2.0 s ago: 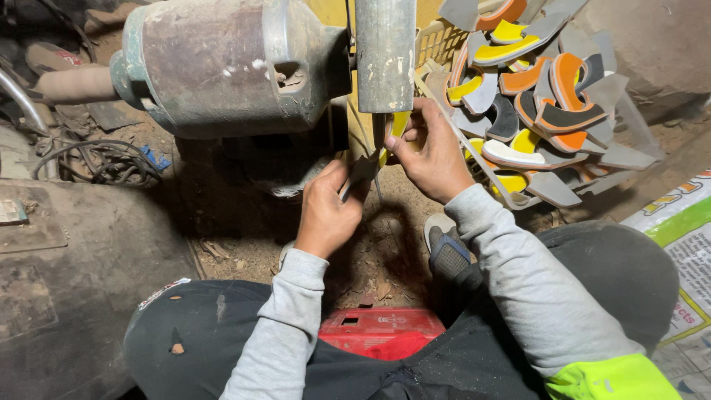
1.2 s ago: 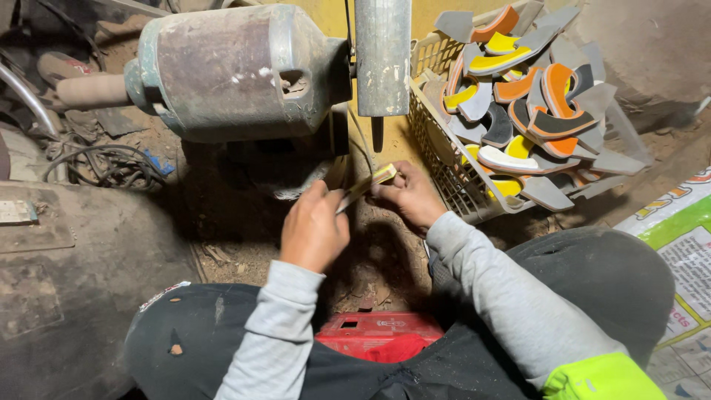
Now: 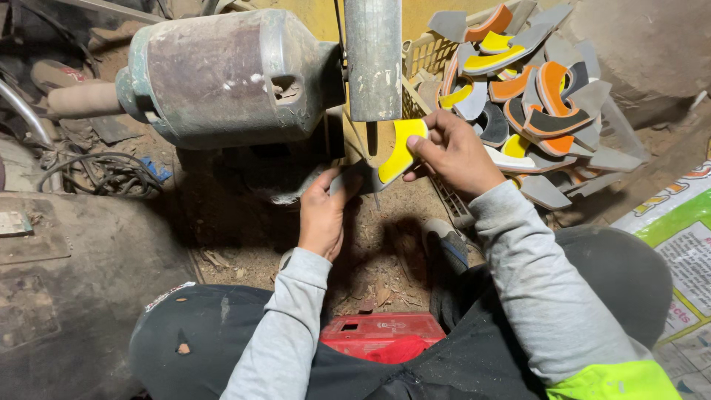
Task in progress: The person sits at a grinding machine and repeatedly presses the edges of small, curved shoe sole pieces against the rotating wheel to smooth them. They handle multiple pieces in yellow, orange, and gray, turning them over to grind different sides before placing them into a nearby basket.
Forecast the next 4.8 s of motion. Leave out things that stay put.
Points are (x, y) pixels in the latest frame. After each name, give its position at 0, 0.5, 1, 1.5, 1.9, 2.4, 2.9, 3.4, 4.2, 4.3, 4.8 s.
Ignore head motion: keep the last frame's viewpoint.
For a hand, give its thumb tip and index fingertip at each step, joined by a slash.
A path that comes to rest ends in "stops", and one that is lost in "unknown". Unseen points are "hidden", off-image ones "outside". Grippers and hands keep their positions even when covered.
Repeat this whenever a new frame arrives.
yellow and gray curved sole piece: (383, 173) (382, 166) (383, 166) (378, 162) (363, 169) (355, 178) (381, 162) (358, 177) (381, 165) stops
left hand: (355, 179)/(355, 168) (355, 169)/(354, 157) (357, 170)/(359, 161) (350, 165)/(348, 151) (340, 171)/(337, 161) (331, 185)/(323, 176) (352, 171)/(354, 160) (332, 178)/(328, 172) (346, 169)/(354, 163) (347, 167)/(358, 163) (348, 165)/(355, 155)
right hand: (411, 139)/(413, 135) (411, 131)/(415, 124) (410, 124)/(417, 118) (409, 131)/(414, 122) (395, 143)/(395, 134) (390, 184)/(387, 172) (412, 130)/(415, 115) (391, 156)/(390, 147) (411, 125)/(414, 130) (410, 121)/(414, 127) (409, 115)/(413, 124)

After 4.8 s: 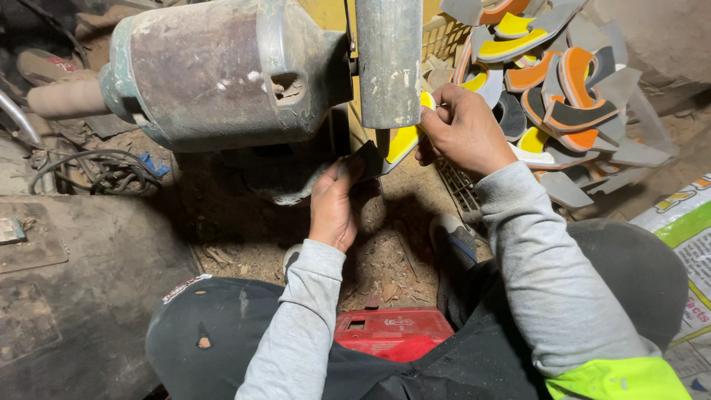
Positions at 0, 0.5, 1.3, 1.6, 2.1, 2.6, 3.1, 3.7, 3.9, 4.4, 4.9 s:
yellow and gray curved sole piece: (388, 159) (384, 162) (374, 179) (384, 162) (386, 156) (373, 165) (354, 183) (383, 165) (386, 161) (387, 156) (366, 172)
left hand: (353, 162)/(361, 151) (347, 165)/(353, 158) (345, 173)/(342, 161) (353, 168)/(356, 158) (361, 167)/(364, 156) (344, 172)/(349, 162) (322, 174)/(316, 187) (351, 171)/(360, 162) (355, 167)/(367, 159) (358, 163)/(374, 160) (337, 174)/(348, 173)
right hand: (419, 109)/(423, 118) (412, 117)/(417, 125) (413, 169)/(414, 167) (421, 130)/(421, 131) (419, 111)/(421, 122) (406, 132)/(408, 138) (394, 172)/(397, 175) (424, 136)/(432, 146) (424, 124)/(437, 135) (424, 115)/(433, 124) (401, 142)/(411, 151)

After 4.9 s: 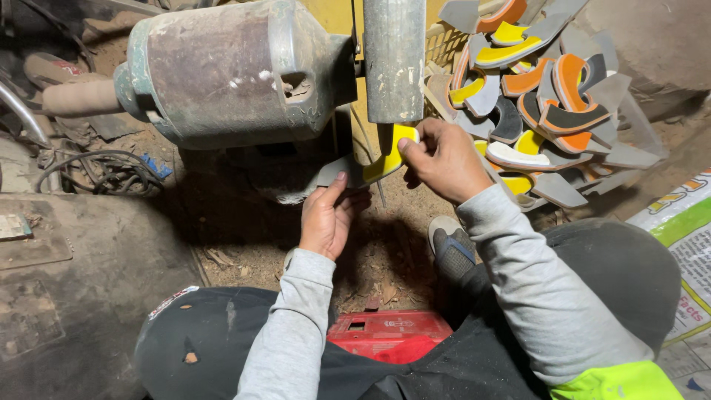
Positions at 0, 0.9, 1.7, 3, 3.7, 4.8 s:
yellow and gray curved sole piece: (368, 172) (355, 178) (388, 157) (351, 183) (386, 163) (370, 170)
left hand: (339, 175)/(350, 174) (335, 177)/(329, 160) (364, 164)/(379, 163) (335, 186)/(332, 173) (361, 169)/(374, 163) (348, 176)/(362, 174)
right hand: (402, 143)/(411, 152) (401, 177)/(404, 178) (424, 117)/(433, 125) (394, 194)/(397, 193) (423, 125)/(430, 132) (408, 137)/(413, 141)

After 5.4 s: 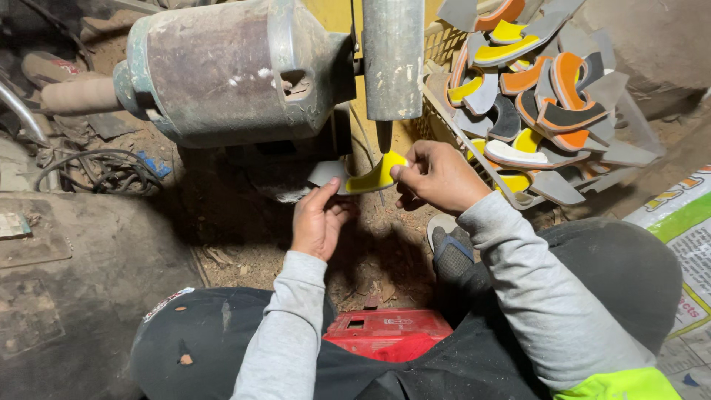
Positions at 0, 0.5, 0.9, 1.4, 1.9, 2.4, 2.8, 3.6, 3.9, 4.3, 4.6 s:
yellow and gray curved sole piece: (353, 182) (365, 170) (360, 176) (368, 181) (370, 172) (387, 164) (389, 159) (364, 182) stops
left hand: (331, 181)/(336, 184) (348, 169)/(354, 170) (343, 177)/(354, 177) (352, 182)/(352, 176) (350, 177)/(363, 170) (362, 172)/(378, 165) (363, 171)/(377, 161) (343, 185)/(354, 178) (343, 183)/(349, 178) (343, 180)/(356, 177) (342, 188)/(354, 181)
right hand: (396, 170)/(409, 172) (409, 149)/(416, 154) (399, 153)/(409, 158) (413, 173)/(414, 173) (410, 140)/(418, 145) (428, 126)/(432, 128) (429, 113)/(431, 115) (400, 155)/(411, 158) (411, 167)/(412, 165) (402, 152)/(412, 153) (400, 163)/(411, 163)

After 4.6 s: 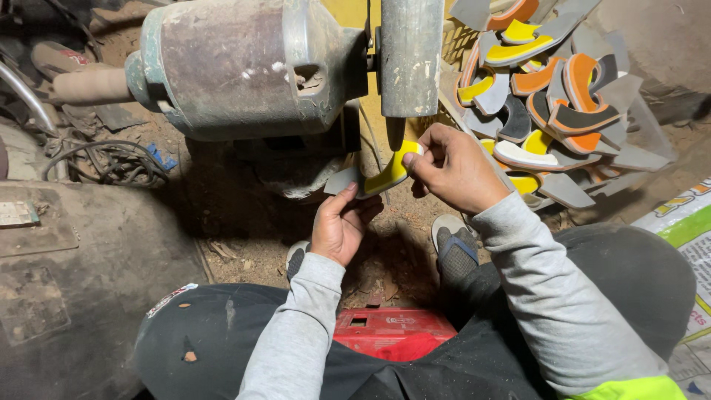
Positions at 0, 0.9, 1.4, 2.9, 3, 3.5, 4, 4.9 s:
yellow and gray curved sole piece: (371, 182) (371, 181) (382, 176) (379, 176) (386, 170) (387, 162) (366, 194) (400, 190)
left hand: (349, 185)/(361, 179) (351, 183)/(362, 177) (363, 180)/(360, 164) (362, 193)/(359, 173) (364, 181)/(361, 163) (361, 167)/(372, 155) (351, 196)/(354, 180) (371, 198)/(379, 189)
right hand: (409, 161)/(420, 162) (409, 159)/(420, 159) (429, 153)/(430, 148) (423, 158)/(425, 146) (428, 141)/(433, 131) (425, 122)/(432, 116) (415, 183)/(415, 175) (445, 152)/(441, 154)

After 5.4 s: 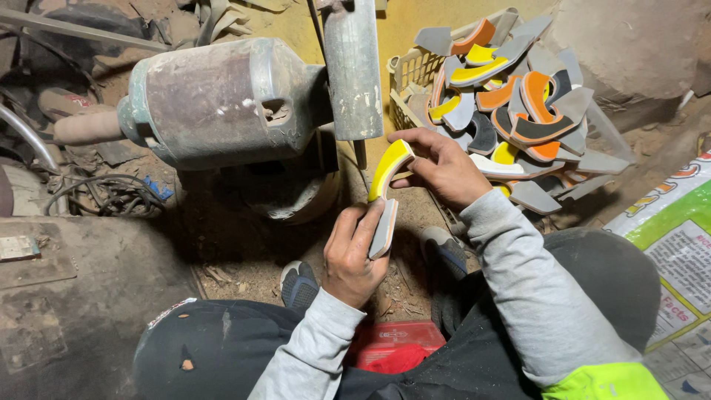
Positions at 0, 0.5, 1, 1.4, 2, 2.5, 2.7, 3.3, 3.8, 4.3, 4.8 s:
yellow and gray curved sole piece: (379, 193) (371, 174) (369, 170) (364, 183) (356, 197) (366, 223) (372, 224) (389, 178) (393, 180) (536, 100) (556, 56)
left hand: (384, 229)/(381, 201) (369, 206)/(365, 193) (369, 199)/(366, 185) (349, 212)/(350, 201) (340, 214)/(343, 205) (348, 252)/(341, 228) (364, 248)/(351, 223) (418, 215)/(422, 207) (430, 244)/(430, 236) (323, 239)/(314, 222) (81, 314)/(82, 298)
right hand: (404, 157)/(392, 140) (385, 152)/(387, 119) (382, 144)/(386, 110) (378, 161)/(385, 132) (374, 181)/(382, 158) (387, 223)/(390, 191) (390, 227)/(393, 194) (392, 177)/(385, 149) (394, 178)/(388, 154) (543, 112)/(549, 94) (478, 134)/(484, 128)

